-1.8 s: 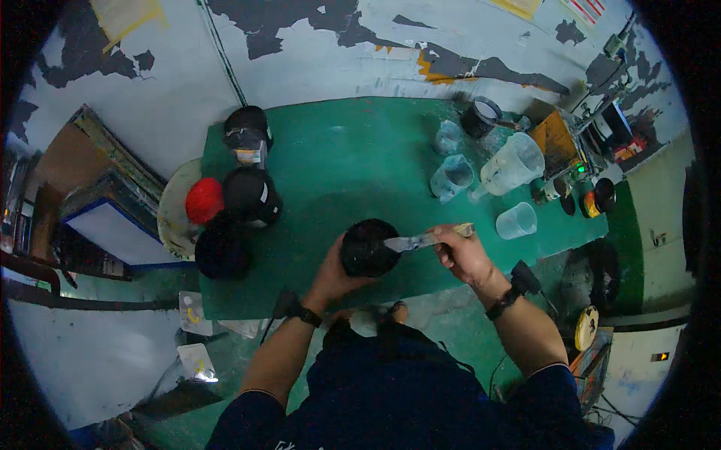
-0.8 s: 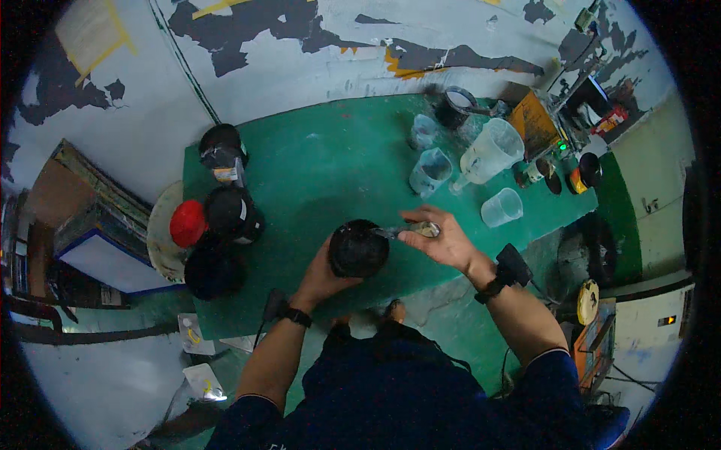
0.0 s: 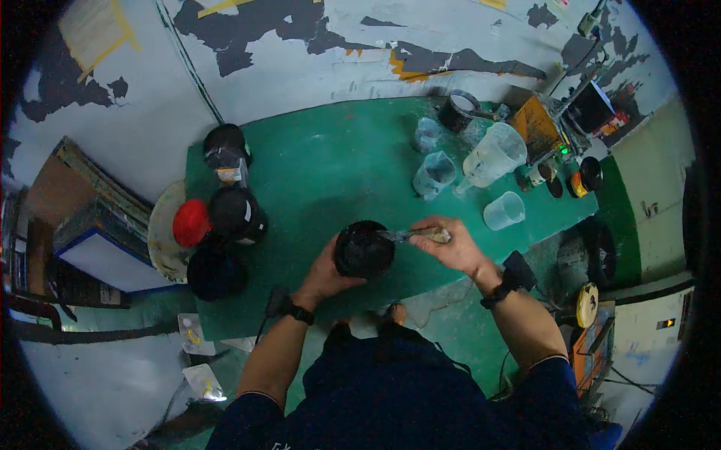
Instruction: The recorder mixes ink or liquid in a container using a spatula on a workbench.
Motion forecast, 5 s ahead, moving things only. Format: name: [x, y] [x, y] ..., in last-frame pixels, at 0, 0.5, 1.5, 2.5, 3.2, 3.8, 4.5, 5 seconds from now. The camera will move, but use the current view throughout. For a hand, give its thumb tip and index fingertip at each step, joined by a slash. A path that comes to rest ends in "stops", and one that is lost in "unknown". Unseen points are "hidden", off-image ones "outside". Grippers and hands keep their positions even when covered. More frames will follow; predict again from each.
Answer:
metal spatula with wooden handle: [410, 234] [413, 243] [402, 235] [403, 248] [421, 247] [414, 248] [423, 243] [411, 247]
right hand: [416, 238]/[415, 230] [418, 239]/[414, 243] [402, 241]/[405, 230] [403, 248]/[404, 247] [431, 241]/[424, 242] [420, 243]/[416, 244] [430, 238]/[425, 236] [415, 243]/[412, 242]

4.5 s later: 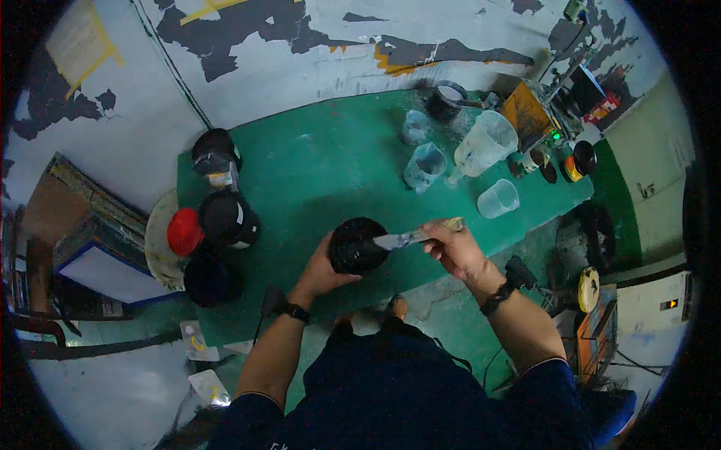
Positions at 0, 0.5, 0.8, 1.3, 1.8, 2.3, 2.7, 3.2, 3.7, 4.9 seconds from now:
metal spatula with wooden handle: [416, 235] [403, 240] [403, 226] [414, 228] [411, 230] [391, 238] [392, 234] [383, 224] [379, 228] [375, 236]
right hand: [422, 230]/[417, 228] [406, 236]/[404, 235] [407, 229]/[405, 222] [417, 226]/[413, 223] [414, 226]/[411, 228] [393, 233]/[394, 235] [391, 240]/[393, 232] [384, 229]/[386, 221] [377, 226]/[380, 229] [373, 235]/[380, 238]

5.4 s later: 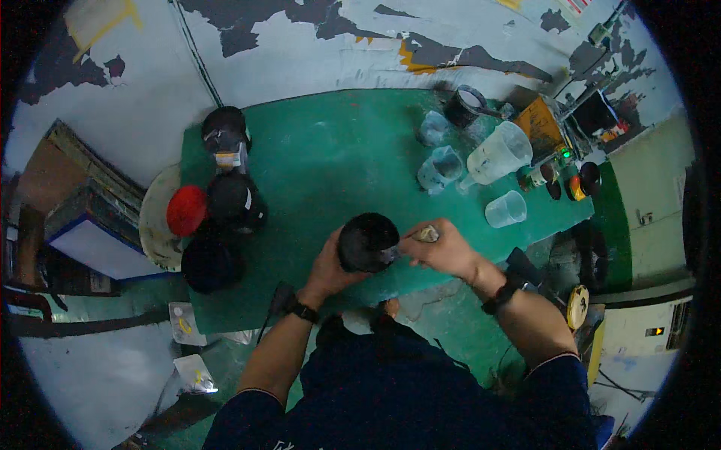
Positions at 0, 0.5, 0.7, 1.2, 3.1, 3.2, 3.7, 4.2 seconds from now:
metal spatula with wooden handle: [406, 244] [400, 239] [388, 250] [402, 242] [409, 223] [409, 234] [402, 215] [391, 219]
right hand: [402, 246]/[403, 243] [400, 251]/[397, 239] [385, 261]/[382, 248] [397, 252]/[398, 242] [405, 235]/[406, 222] [407, 241]/[414, 236] [401, 220]/[399, 208] [386, 221]/[390, 223]

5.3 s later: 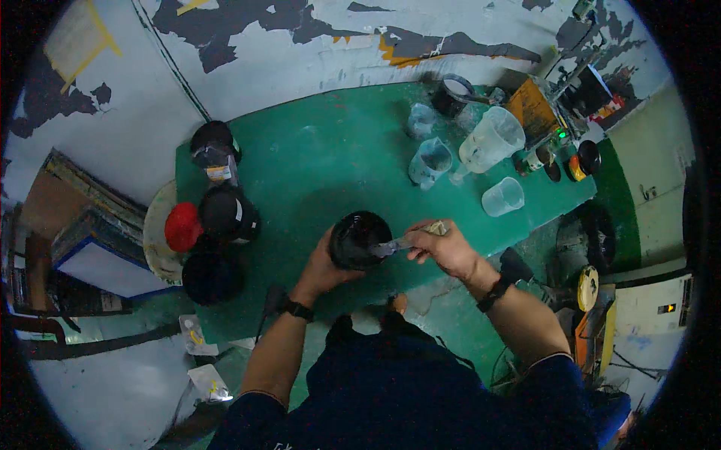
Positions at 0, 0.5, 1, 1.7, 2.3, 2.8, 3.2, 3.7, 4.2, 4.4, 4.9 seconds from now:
metal spatula with wooden handle: [406, 241] [403, 234] [403, 232] [403, 239] [396, 235] [390, 232] [384, 248] [403, 236] [397, 225] [401, 244] [405, 229]
left hand: [364, 273]/[344, 223] [373, 274]/[335, 240] [362, 273]/[340, 229] [380, 285]/[337, 246] [373, 276]/[342, 233] [375, 280]/[353, 230] [375, 275]/[350, 231] stops
right hand: [409, 238]/[406, 237] [403, 241]/[402, 230] [406, 236]/[404, 223] [398, 247]/[399, 237] [397, 247]/[394, 232] [389, 239]/[388, 227] [381, 252]/[387, 251] [398, 246]/[402, 240] [396, 235]/[395, 221] [393, 251]/[400, 250] [401, 240]/[403, 229]

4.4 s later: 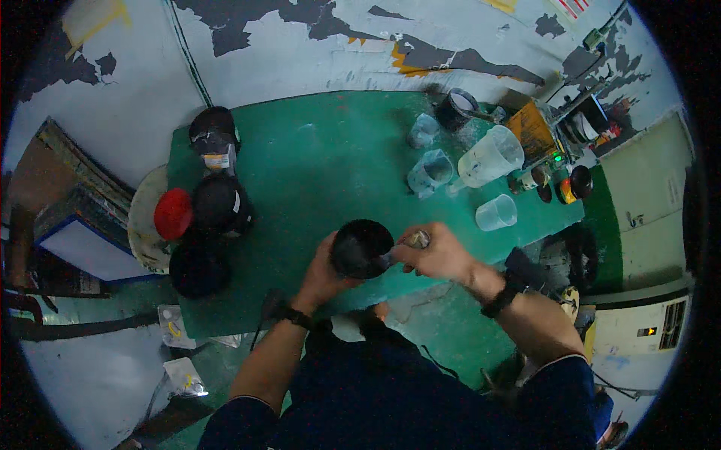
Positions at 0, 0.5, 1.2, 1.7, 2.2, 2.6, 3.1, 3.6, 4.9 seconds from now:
metal spatula with wooden handle: [400, 250] [406, 236] [409, 239] [413, 243] [421, 239] [404, 250] [400, 244] [400, 230] [401, 237]
right hand: [392, 256]/[399, 256] [402, 246]/[404, 235] [407, 246]/[408, 239] [415, 250]/[414, 239] [427, 237]/[422, 236] [405, 244]/[402, 246] [401, 248]/[404, 245] [400, 239]/[400, 228] [399, 247]/[397, 234]

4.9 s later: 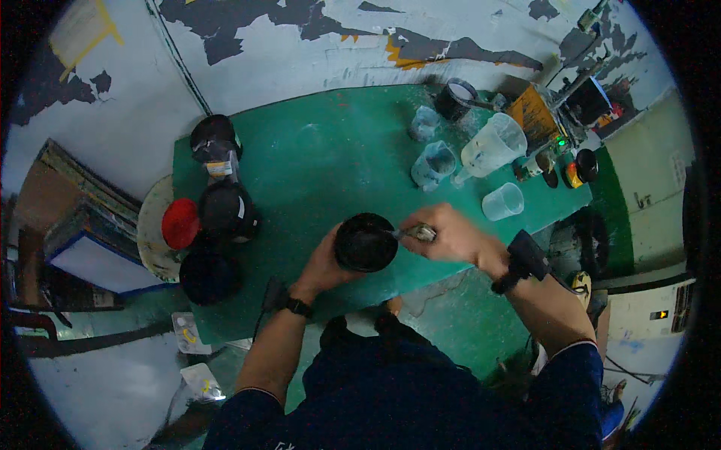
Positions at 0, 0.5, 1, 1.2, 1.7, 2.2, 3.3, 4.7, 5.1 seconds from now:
black ink container: [365, 243] [366, 244] [353, 233] [353, 233] [352, 241] [347, 240] [353, 245] stops
metal spatula with wooden handle: [407, 233] [395, 219] [382, 226] [393, 222] [375, 218] [376, 233] [398, 240] [379, 236] [405, 238]
left hand: [366, 274]/[351, 223] [366, 273]/[353, 221] [336, 273]/[315, 230] [359, 277]/[321, 236] [370, 264]/[336, 226] [371, 265]/[339, 225] [366, 272]/[338, 228] [371, 270]/[350, 224] [369, 273]/[344, 226]
right hand: [405, 243]/[403, 230] [392, 225]/[391, 214] [377, 230]/[379, 224] [387, 238]/[385, 224] [372, 228]/[370, 214] [370, 235]/[374, 232] [393, 249]/[393, 240] [375, 241]/[378, 234] [401, 247]/[402, 238]

